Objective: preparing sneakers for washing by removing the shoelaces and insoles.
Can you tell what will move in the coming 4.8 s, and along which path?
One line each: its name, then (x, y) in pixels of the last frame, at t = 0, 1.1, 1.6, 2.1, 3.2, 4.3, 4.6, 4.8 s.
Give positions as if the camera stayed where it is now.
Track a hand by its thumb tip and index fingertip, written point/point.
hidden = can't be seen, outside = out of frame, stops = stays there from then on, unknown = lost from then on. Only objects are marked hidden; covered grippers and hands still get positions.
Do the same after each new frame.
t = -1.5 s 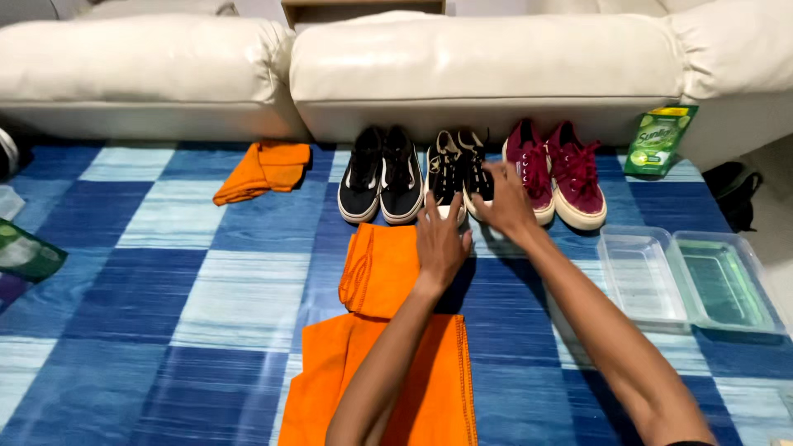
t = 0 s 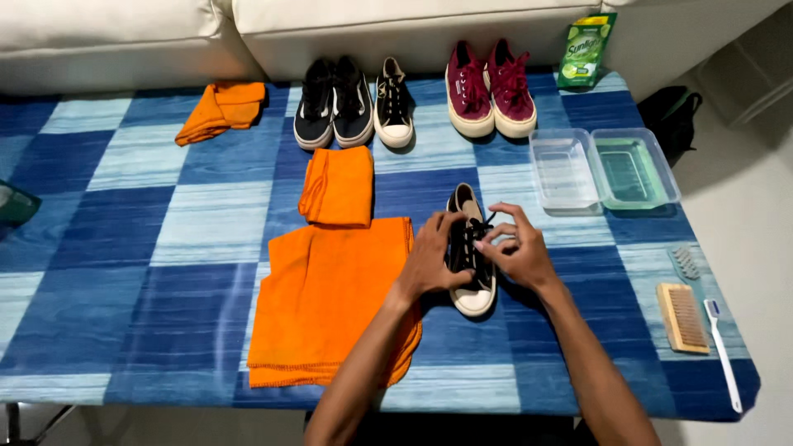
black shoelace: (472, 238) (479, 229) (478, 230) (474, 236) (470, 249) (469, 260) stops
left hand: (470, 278)/(467, 217) (439, 221)/(448, 225) (470, 235)/(476, 210) (468, 229)/(467, 213) (450, 227)/(453, 232) (475, 259)/(461, 234) stops
right hand: (473, 252)/(484, 213) (563, 207)/(555, 214) (497, 236)/(495, 226) (474, 234)/(474, 227) (548, 200)/(546, 235) (475, 245)/(468, 226) (479, 241)/(477, 244) (483, 247)/(486, 253)

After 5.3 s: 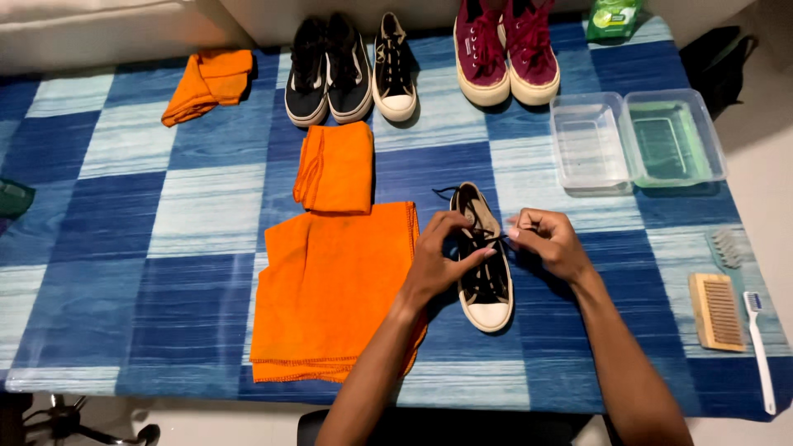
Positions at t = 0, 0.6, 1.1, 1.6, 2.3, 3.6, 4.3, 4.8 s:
black sneaker with white toe cap: (482, 258) (486, 266) (492, 271) (495, 272) (492, 272) (497, 273) (476, 261) (473, 260)
black shoelace: (487, 253) (486, 265) (491, 267) (495, 270) (494, 274) (502, 278) (479, 269) (477, 268)
left hand: (489, 252)/(469, 227) (479, 255)/(474, 229) (475, 243)/(482, 230) (476, 243)/(477, 239) (475, 242)/(475, 238) (482, 256)/(474, 249) (464, 242)/(458, 241) (464, 245)/(457, 239)
right hand: (508, 229)/(531, 247) (489, 246)/(492, 236) (484, 250)/(488, 252) (481, 251)/(495, 256) (486, 257)/(493, 258) (501, 262)/(511, 265) (485, 259)/(483, 253) (493, 255)/(483, 246)

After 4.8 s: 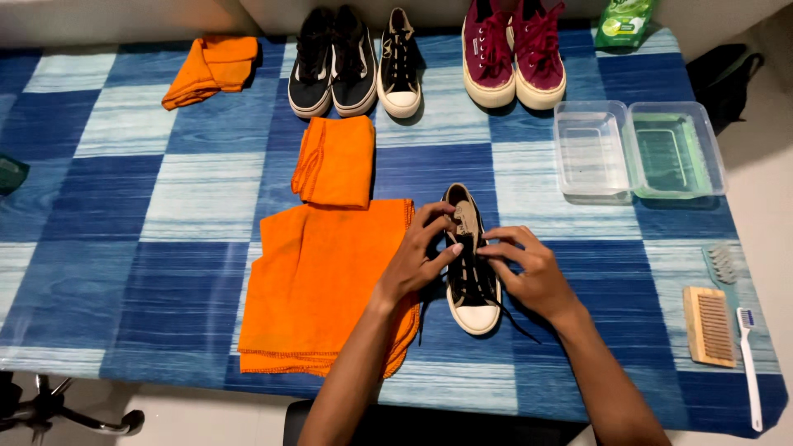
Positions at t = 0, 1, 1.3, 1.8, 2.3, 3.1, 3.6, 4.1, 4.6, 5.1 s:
left hand: (461, 244)/(454, 238) (465, 244)/(456, 237) (468, 259)/(457, 234) (462, 259)/(459, 238) (461, 262)/(449, 258) (472, 254)/(435, 259) (457, 247)/(424, 256) (448, 238)/(429, 258) (467, 283)/(475, 236) (479, 286)/(467, 236)
right hand: (489, 257)/(480, 247) (494, 268)/(507, 258) (498, 268)/(503, 274) (491, 269)/(492, 233) (467, 277)/(479, 249) (477, 273)/(491, 249) (482, 270)/(488, 247) (492, 249)/(490, 241) (486, 269)/(488, 261) (478, 272)/(487, 270)

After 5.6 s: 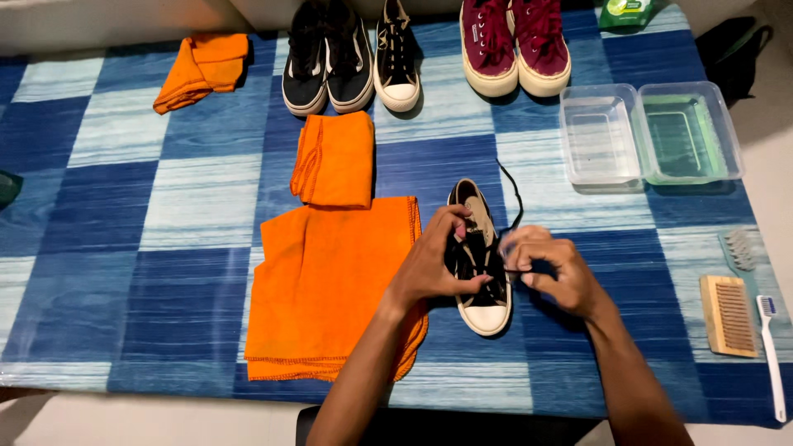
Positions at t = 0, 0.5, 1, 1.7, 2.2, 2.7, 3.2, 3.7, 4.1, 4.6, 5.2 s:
black shoelace: (488, 269) (487, 266) (498, 262) (481, 269) (474, 277) (479, 268) (475, 271) (473, 273) (471, 271) (491, 267) (484, 276)
left hand: (489, 283)/(462, 241) (487, 283)/(460, 240) (484, 282)/(461, 238) (472, 263)/(472, 256) (467, 263)/(451, 264) (477, 258)/(454, 260) (481, 260)/(460, 256) (475, 251)/(453, 250) (436, 224)/(440, 248) (459, 273)/(483, 230) (480, 282)/(480, 236)
right hand: (513, 281)/(527, 281) (501, 266)/(500, 259) (534, 240)/(531, 251) (488, 283)/(487, 248) (475, 282)/(487, 249) (484, 275)/(498, 243) (481, 279)/(494, 246) (485, 278)/(494, 245) (482, 280)/(494, 247) (528, 254)/(544, 257) (490, 282)/(491, 282)

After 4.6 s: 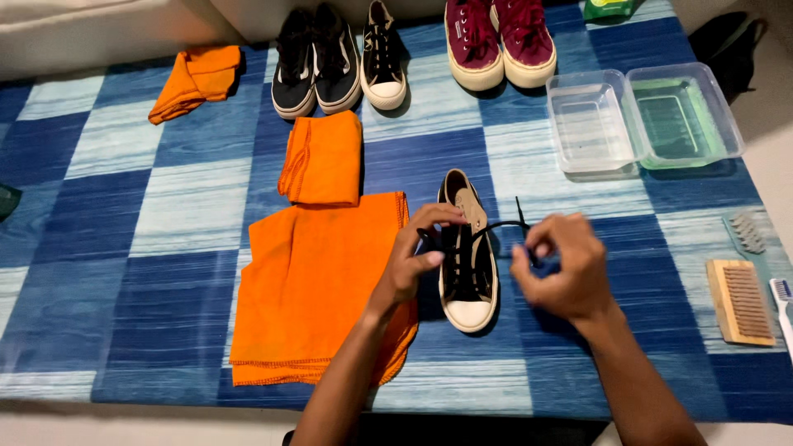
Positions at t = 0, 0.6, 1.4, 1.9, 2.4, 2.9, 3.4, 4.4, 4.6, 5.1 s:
black sneaker with white toe cap: (466, 251) (462, 251) (472, 257) (467, 253) (468, 251) (470, 252) (473, 252) (464, 236) (463, 235) (473, 244)
black shoelace: (476, 256) (469, 265) (480, 264) (492, 250) (490, 260) (514, 253) (485, 261) (467, 252) (466, 257) (495, 240)
left hand: (438, 259)/(464, 216) (463, 270)/(463, 224) (488, 316)/(468, 229) (485, 314)/(464, 226) (485, 308)/(469, 228) (482, 296)/(464, 230) (465, 272)/(469, 259) (458, 256)/(453, 233) (469, 271)/(465, 238) (463, 270)/(478, 238)
right hand: (515, 242)/(531, 242) (476, 272)/(477, 272) (488, 261)/(486, 260) (523, 239)/(518, 236) (498, 269)/(495, 261) (592, 190)/(597, 214) (478, 282)/(481, 257) (463, 261)/(460, 237) (464, 264)/(469, 245) (491, 225)/(479, 237)

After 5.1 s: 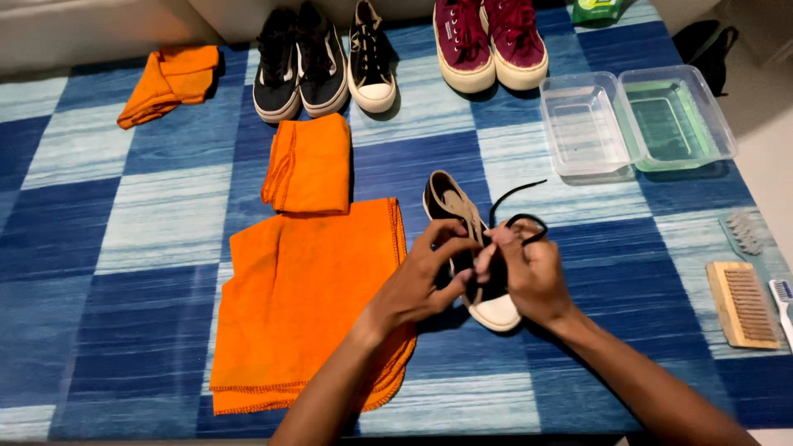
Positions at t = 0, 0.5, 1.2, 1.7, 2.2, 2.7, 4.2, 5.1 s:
black shoelace: (496, 248) (494, 261) (486, 277) (495, 283) (494, 267) (499, 261) (499, 266) (503, 258)
left hand: (463, 281)/(477, 247) (474, 271)/(470, 267) (457, 295)/(461, 313) (479, 291)/(489, 268) (508, 312)/(476, 252) (502, 312)/(473, 250) (501, 312)/(473, 254) (468, 275)/(470, 259)
right hand: (490, 232)/(478, 245) (477, 281)/(483, 231) (508, 285)/(478, 256) (511, 275)/(501, 269) (503, 253)/(501, 254) (520, 260)/(514, 228) (515, 267)/(499, 240) (513, 255)/(508, 235)

